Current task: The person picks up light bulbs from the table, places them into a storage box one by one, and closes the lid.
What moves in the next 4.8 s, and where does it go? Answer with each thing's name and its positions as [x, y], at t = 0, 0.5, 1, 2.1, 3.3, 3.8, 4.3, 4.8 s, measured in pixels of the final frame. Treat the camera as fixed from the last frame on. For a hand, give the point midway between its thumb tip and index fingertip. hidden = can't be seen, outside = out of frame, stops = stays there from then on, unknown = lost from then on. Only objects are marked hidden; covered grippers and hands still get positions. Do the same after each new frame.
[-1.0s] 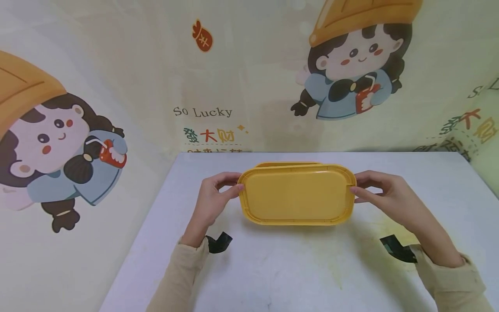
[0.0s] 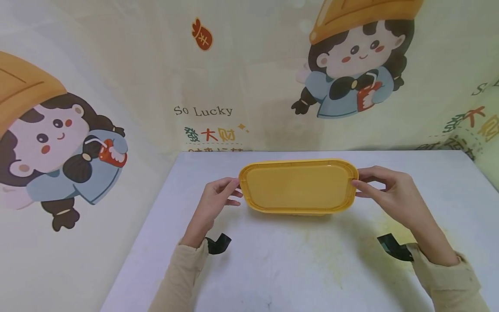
left hand: [241, 183] [240, 181] [239, 180] [243, 181] [246, 175] [248, 176] stops
right hand: [354, 183] [354, 183] [356, 180] [348, 182] [344, 181] [342, 183] stops

